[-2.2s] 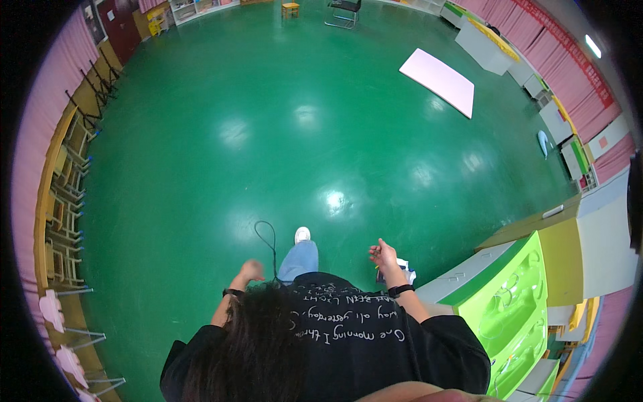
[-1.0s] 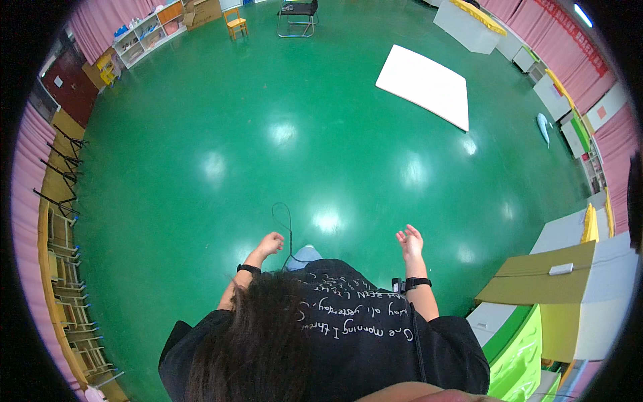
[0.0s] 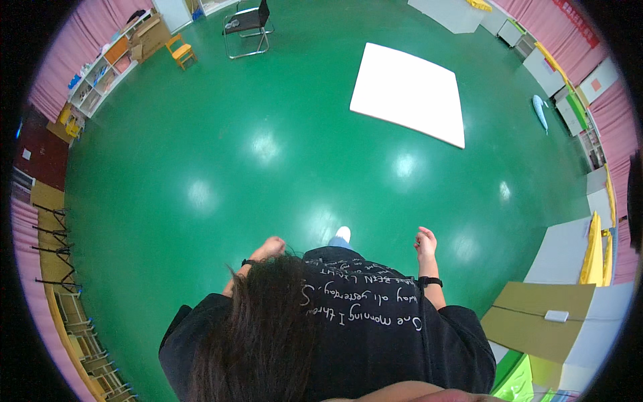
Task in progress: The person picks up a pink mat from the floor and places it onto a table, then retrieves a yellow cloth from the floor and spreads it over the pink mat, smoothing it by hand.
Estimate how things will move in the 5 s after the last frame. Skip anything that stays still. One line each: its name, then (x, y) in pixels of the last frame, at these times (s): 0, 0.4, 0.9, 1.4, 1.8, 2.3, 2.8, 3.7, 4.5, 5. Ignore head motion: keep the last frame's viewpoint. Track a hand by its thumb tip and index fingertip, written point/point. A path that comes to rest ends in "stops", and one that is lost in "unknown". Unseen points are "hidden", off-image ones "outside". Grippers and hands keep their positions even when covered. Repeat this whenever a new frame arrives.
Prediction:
pink striped mat: (410, 91) (410, 91) (410, 91) (410, 91) (410, 91) (410, 91) (397, 104) (424, 81) (409, 95) (412, 111)
left hand: (284, 241)/(285, 243) (304, 180)/(306, 181) (301, 132)/(300, 136) (336, 86)/(335, 90) (358, 85)/(357, 88) (356, 97)/(356, 100) (348, 109)/(343, 115) (414, 36)/(417, 39) (396, 41)/(400, 45) (393, 38)/(398, 42)
right hand: (417, 235)/(420, 227) (412, 168)/(412, 163) (416, 108)/(415, 104) (423, 91)/(423, 89) (424, 85)/(423, 85) (436, 116)/(435, 118) (433, 126)/(433, 130) (433, 81)/(424, 88) (413, 97)/(411, 100) (405, 100)/(407, 106)

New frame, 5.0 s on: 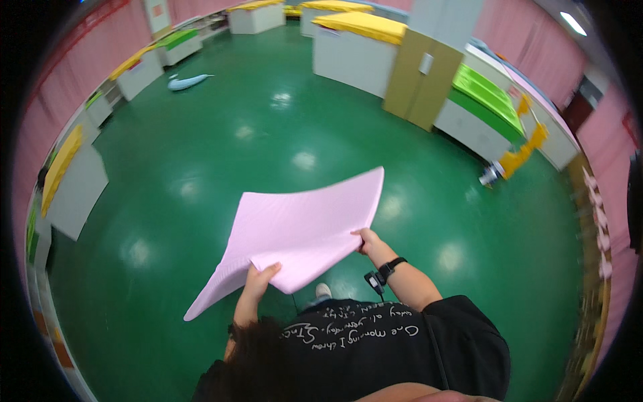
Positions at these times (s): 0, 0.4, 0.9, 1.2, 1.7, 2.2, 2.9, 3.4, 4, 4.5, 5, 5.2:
pink striped mat: (291, 231) (388, 267) (468, 336) (474, 347) (503, 318) (535, 297) (562, 248) (568, 229) (572, 211) (574, 192) (569, 178) (567, 172)
left hand: (277, 265)/(277, 253) (364, 320)/(366, 308) (437, 346)/(440, 333) (466, 339)/(468, 335) (523, 293)/(520, 293) (553, 275)/(550, 276) (568, 231)/(567, 232) (575, 221)/(573, 223) (576, 205)/(573, 206) (577, 182)/(575, 184) (572, 164)/(570, 165) (568, 157)/(567, 159)
right hand: (352, 232)/(351, 231) (430, 297)/(429, 294) (472, 384)/(467, 375) outside (474, 386)/(472, 386) (515, 362)/(513, 361) (551, 309)/(550, 309) (559, 289)/(558, 289) (568, 261)/(567, 261) (572, 239)/(570, 238) (570, 225)/(569, 226) (572, 212)/(573, 212)

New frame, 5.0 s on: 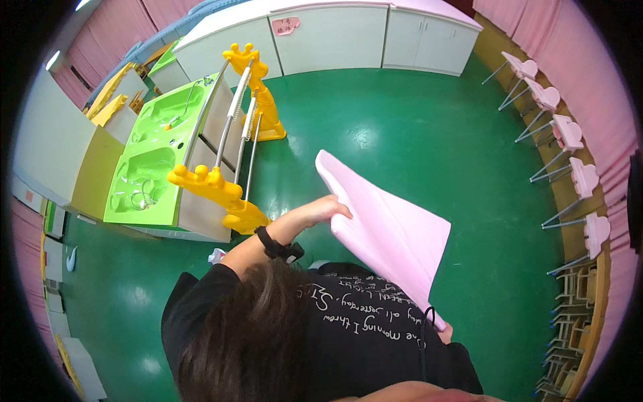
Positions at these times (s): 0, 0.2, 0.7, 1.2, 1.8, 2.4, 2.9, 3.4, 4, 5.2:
pink striped mat: (390, 229) (387, 199) (384, 132) (388, 101) (392, 85) (379, 67) (357, 21) (328, 2) outside outside
left hand: (350, 214)/(354, 211) (340, 175)/(341, 181) (326, 108)/(329, 116) (324, 83)/(330, 92) (339, 73)/(342, 78) (372, 22)/(373, 21) outside outside outside outside
right hand: (436, 324)/(438, 321) (441, 297)/(447, 291) (452, 200)/(455, 200) (455, 147)/(454, 149) (461, 119)/(460, 121) (428, 142)/(427, 141) (403, 85)/(398, 84) (364, 53)/(358, 53) (344, 19)/(338, 19) outside

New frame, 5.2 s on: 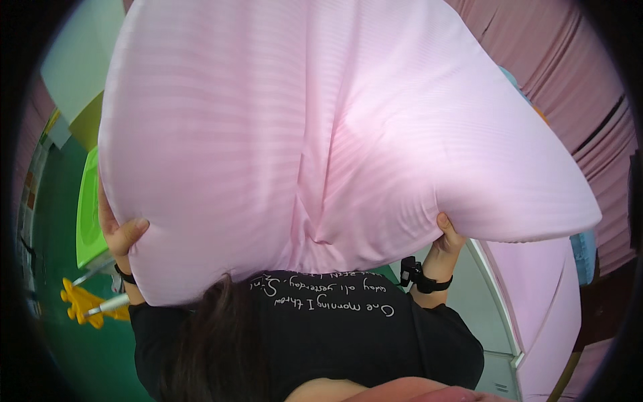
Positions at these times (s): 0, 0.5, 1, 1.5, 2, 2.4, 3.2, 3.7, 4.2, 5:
pink striped mat: (332, 141) (367, 94) (375, 95) (372, 84) (375, 88) (363, 89) (382, 88) (373, 98) (382, 95) (381, 91)
pink mat: (510, 276) (510, 276) (510, 276) (510, 276) (510, 276) (510, 276) (510, 276) (510, 276) (510, 276) (471, 212)
left hand: (139, 221)/(109, 160) (251, 39)/(246, 17) (268, 46)/(273, 46) (260, 58)/(270, 60) (285, 58)/(285, 61) (271, 63)/(271, 66) (287, 55)/(288, 61) (290, 54)/(288, 58) (307, 52)/(307, 42) (319, 83)/(341, 76)
right hand: (441, 209)/(453, 184) (439, 139)/(450, 131) (413, 130)/(420, 131) (357, 94)/(367, 97) (361, 120)/(360, 123) (388, 155)/(392, 174) (376, 147)/(381, 162) (377, 138)/(377, 151) (423, 188)/(419, 196) (425, 194)/(414, 203)

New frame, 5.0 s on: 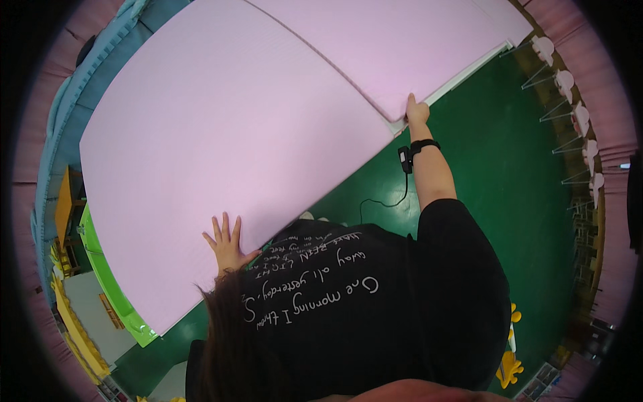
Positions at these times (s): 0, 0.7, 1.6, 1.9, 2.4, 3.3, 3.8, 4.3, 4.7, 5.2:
left hand: (257, 251)/(237, 217) (255, 246)/(237, 215) (247, 314)/(238, 309) (260, 359)/(256, 355) (277, 384)/(275, 381) outside outside outside outside outside
right hand: (410, 94)/(413, 108) (412, 103)/(418, 114) (322, 188)/(323, 188) (288, 225)/(291, 223) (219, 300)/(221, 297) outside outside outside outside outside

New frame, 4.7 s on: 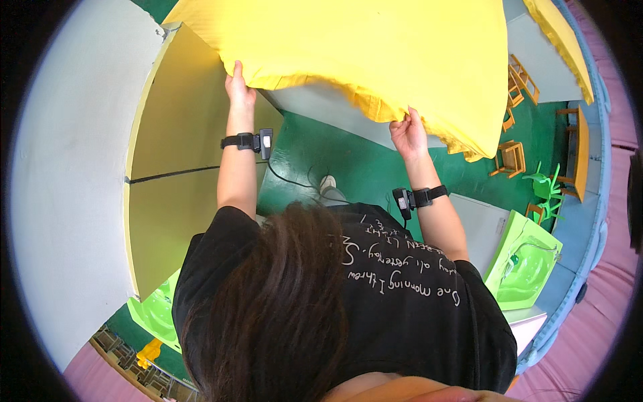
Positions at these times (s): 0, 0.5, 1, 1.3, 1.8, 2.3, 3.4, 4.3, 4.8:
yellow ruffled cloth: (372, 45) (377, 4) stops
left hand: (236, 63)/(236, 58) (251, 88)/(242, 87) (342, 82)/(341, 72) (439, 124)/(446, 121) (506, 153)/(508, 153) (528, 121)/(530, 121) (511, 34)/(510, 33) (517, 117)/(514, 114) (536, 178)/(534, 178)
right hand: (410, 107)/(406, 108) (401, 141)/(397, 141) (476, 206)/(470, 199) (498, 231)/(497, 229) (512, 214)/(512, 214) (538, 177)/(537, 177) (539, 63)/(539, 64) (476, 34)/(478, 34) (490, 138)/(491, 135)

